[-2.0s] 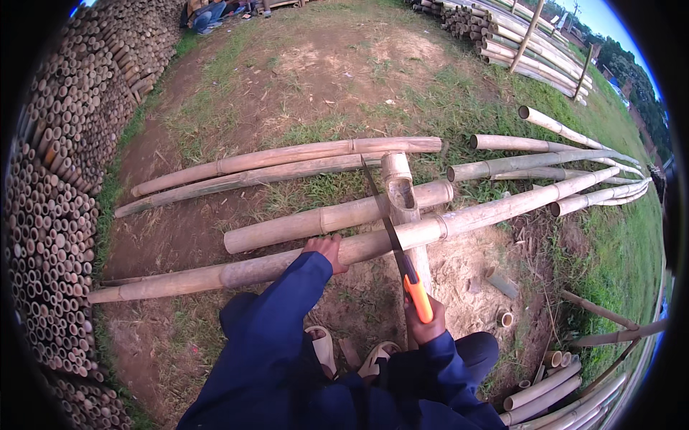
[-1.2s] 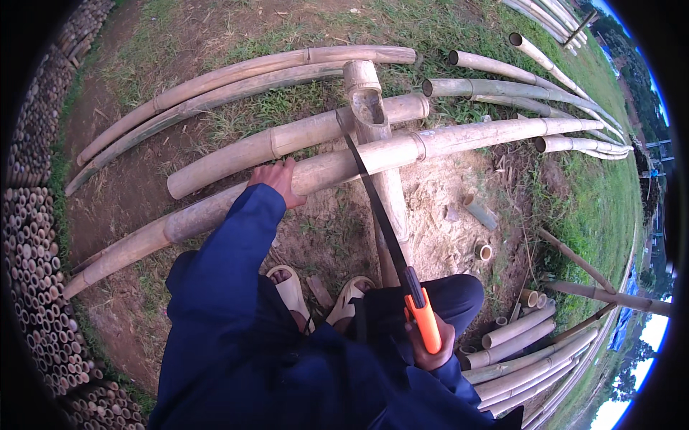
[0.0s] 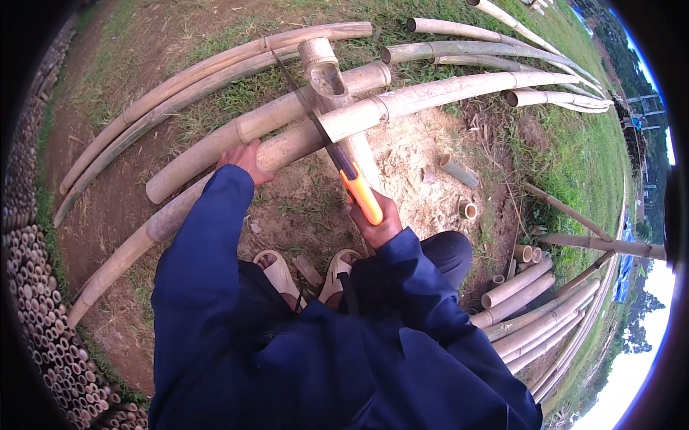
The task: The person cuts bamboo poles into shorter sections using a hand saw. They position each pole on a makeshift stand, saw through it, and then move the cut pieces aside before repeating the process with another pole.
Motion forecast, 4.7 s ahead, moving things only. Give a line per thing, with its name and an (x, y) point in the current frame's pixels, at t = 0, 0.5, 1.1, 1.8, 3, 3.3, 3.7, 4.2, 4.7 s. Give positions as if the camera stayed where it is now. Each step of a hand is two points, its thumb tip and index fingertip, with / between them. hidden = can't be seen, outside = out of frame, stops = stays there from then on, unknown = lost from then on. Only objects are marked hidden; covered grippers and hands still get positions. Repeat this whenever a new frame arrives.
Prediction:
hand saw with orange handle: (336, 154) (327, 144) (362, 204) (354, 192) (330, 150) (362, 208) (368, 220) (364, 210) (351, 184)
long bamboo pole: (431, 94) (422, 92) (412, 92) (416, 93) (418, 92) stops
right hand: (353, 212)/(355, 205) (347, 206)/(351, 199) (378, 257)/(379, 242) (373, 248)/(374, 234) (350, 210)/(355, 204) (380, 265)/(379, 248) (382, 268)/(379, 253) (375, 259)/(377, 249) (370, 241)/(370, 230)

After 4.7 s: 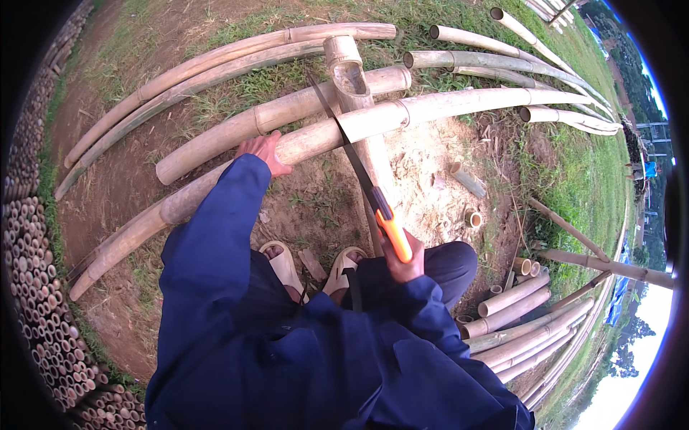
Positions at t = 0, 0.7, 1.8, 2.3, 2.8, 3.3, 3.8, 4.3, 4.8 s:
hand saw with orange handle: (366, 183) (365, 181) (464, 221) (434, 197) stops
long bamboo pole: (448, 103) (439, 93) (464, 82) stops
shorter bamboo section: (192, 197) (190, 198) (228, 225) (160, 251) (160, 251) (166, 215) (138, 138) (164, 43) (174, 39)
left hand: (287, 168)/(277, 135) (285, 167)/(273, 137) (300, 221)/(292, 191) (276, 157)/(257, 120) (194, 268)/(202, 268) (130, 231)/(149, 219) (121, 136)/(148, 132) (182, 208)/(162, 195) (190, 262)/(195, 257)
right hand: (382, 241)/(383, 230) (381, 231)/(382, 226) (450, 268)/(461, 257) (465, 205)/(466, 196) (329, 197)/(317, 180) (329, 155)/(303, 125) (374, 139)/(362, 90) (350, 26)/(340, 1) (346, 17)/outside

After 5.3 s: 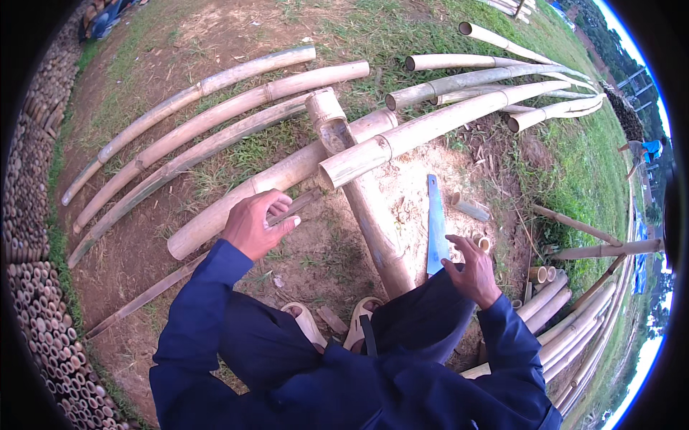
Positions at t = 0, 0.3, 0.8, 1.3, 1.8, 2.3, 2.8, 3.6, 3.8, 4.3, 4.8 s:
long bamboo pole: (447, 118) (462, 113) (472, 117) (417, 150) (384, 166) (407, 152) (345, 171) (349, 178) (353, 179) (353, 198) (355, 233)
left hand: (297, 221)/(287, 206) (358, 178)/(338, 145) (339, 196)/(325, 166) (182, 310)/(170, 284) (163, 256)/(157, 227) (330, 216)/(317, 180) (194, 294)/(183, 260) (165, 275)/(157, 248) (159, 264)/(151, 236) (163, 295)/(154, 263) (182, 310)/(168, 281)
right hand: (442, 261)/(446, 237) (438, 285)/(449, 267) (438, 283)/(449, 265) (439, 285)/(450, 267) (441, 286)/(452, 267) (438, 278)/(450, 259) (425, 265)/(437, 238) (402, 169)/(402, 179) (395, 169)/(398, 181) (402, 183)/(423, 190) (356, 198)/(367, 177)

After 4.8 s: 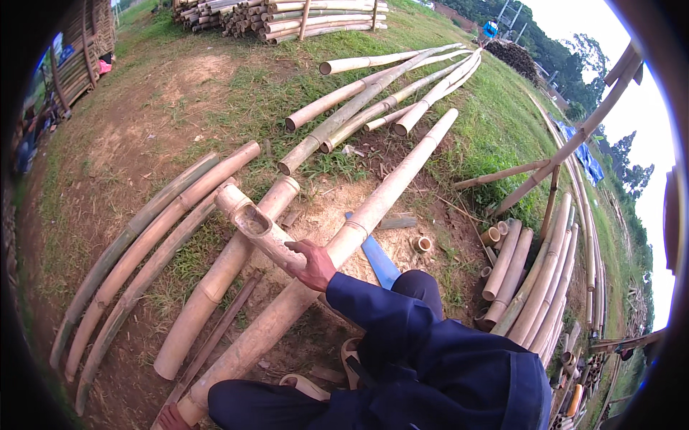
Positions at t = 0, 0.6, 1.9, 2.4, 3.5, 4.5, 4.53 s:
long bamboo pole: (301, 292) (247, 351) (247, 351) (247, 351) (247, 351) (294, 313) (295, 312)
thin bamboo strip: (215, 339) (188, 366) (161, 387) (198, 382) (189, 379) (206, 375) (203, 377)
left hand: (196, 423)/(170, 401) (242, 423)/(204, 409) (178, 387)/(151, 370) (213, 377)/(187, 371) (205, 369)/(182, 366) (296, 333)/(275, 319) (297, 332)/(276, 317)
right hand: (286, 264)/(287, 242) (240, 286)/(236, 286) (354, 230)/(352, 229) (379, 210)/(357, 199) (358, 209)/(335, 200) (366, 251)/(332, 234) (368, 250)/(334, 233)

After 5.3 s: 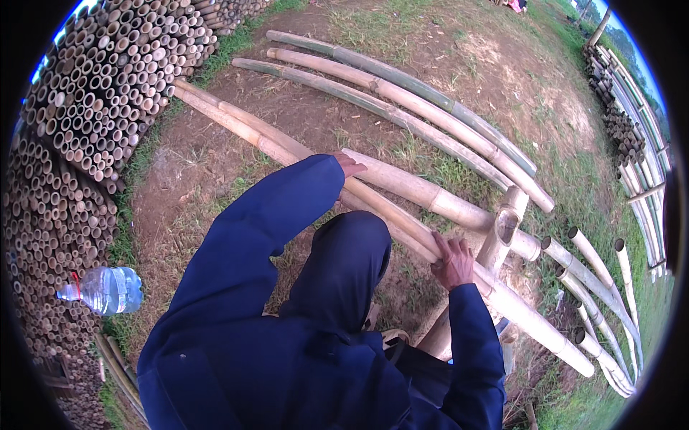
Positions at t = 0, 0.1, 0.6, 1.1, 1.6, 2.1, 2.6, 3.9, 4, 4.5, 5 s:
hand saw with orange handle: (502, 326) (502, 326) (502, 326) (502, 326) (502, 326) (502, 326) (502, 326) (502, 326) (502, 326) (502, 326) (508, 350)
long bamboo pole: (404, 236) (408, 237) (410, 247) (410, 258) (413, 259) (409, 258) (419, 270) (463, 299) (465, 302) (454, 278) (454, 271)
thin bamboo strip: (350, 185) (351, 188) (348, 190) (342, 193) (339, 180) (338, 185) (366, 214) (392, 239) (395, 241) (352, 194) (356, 192)
left hand: (344, 200)/(358, 170) (342, 205)/(357, 173) (353, 212)/(357, 186) (350, 208)/(348, 187) (353, 201)/(351, 181) (354, 204)/(351, 185) (335, 202)/(348, 190) (438, 300)/(445, 281) (439, 301)/(447, 281) (422, 272)/(432, 247) (418, 265)/(428, 238)
right hand: (441, 263)/(438, 233) (440, 264)/(437, 232) (429, 267)/(437, 244) (429, 266)/(434, 243) (440, 258)/(441, 232) (439, 260)/(443, 235) (421, 267)/(430, 248) (442, 352)/(453, 339) (471, 375)/(478, 369) (418, 384)/(425, 383) (422, 393)/(432, 392)

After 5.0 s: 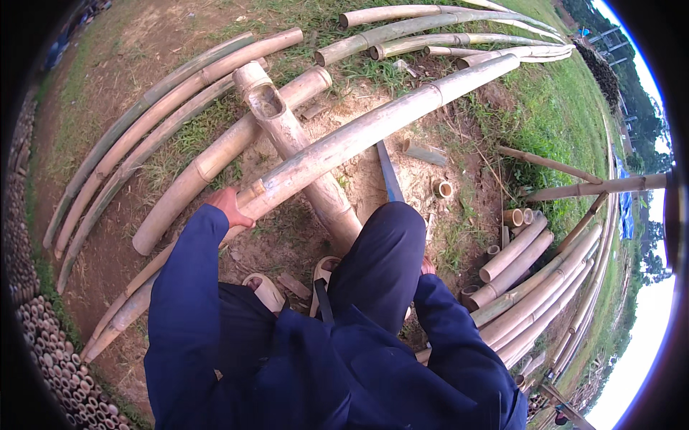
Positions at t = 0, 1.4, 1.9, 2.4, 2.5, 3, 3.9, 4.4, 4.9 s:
hand saw with orange handle: (390, 177) (288, 210) (284, 210) (281, 200) (279, 201) (281, 200) (303, 237) (290, 207) (289, 203)
long bamboo pole: (282, 183) (274, 194) (270, 193) (272, 192) (273, 193) (266, 193) (267, 190) (269, 187) (266, 184)
thin bamboo strip: (162, 260) (168, 258) (169, 260) (166, 260) (164, 259) (137, 278) (137, 278) hidden hidden
left hand: (250, 227)/(233, 199) (259, 220)/(244, 201) (257, 220)/(243, 201) (260, 221)/(246, 192) (256, 212)/(239, 182) (268, 215)/(245, 189) (265, 215)/(245, 186) (264, 214)/(244, 185) (261, 211)/(242, 184)
right hand: (407, 262)/(413, 251) (315, 278)/(320, 276) (314, 275)/(321, 273) (305, 262)/(315, 261) (302, 263)/(313, 260) (304, 256)/(310, 250) (334, 287)/(334, 275) (322, 273)/(322, 259) (317, 262)/(318, 252)

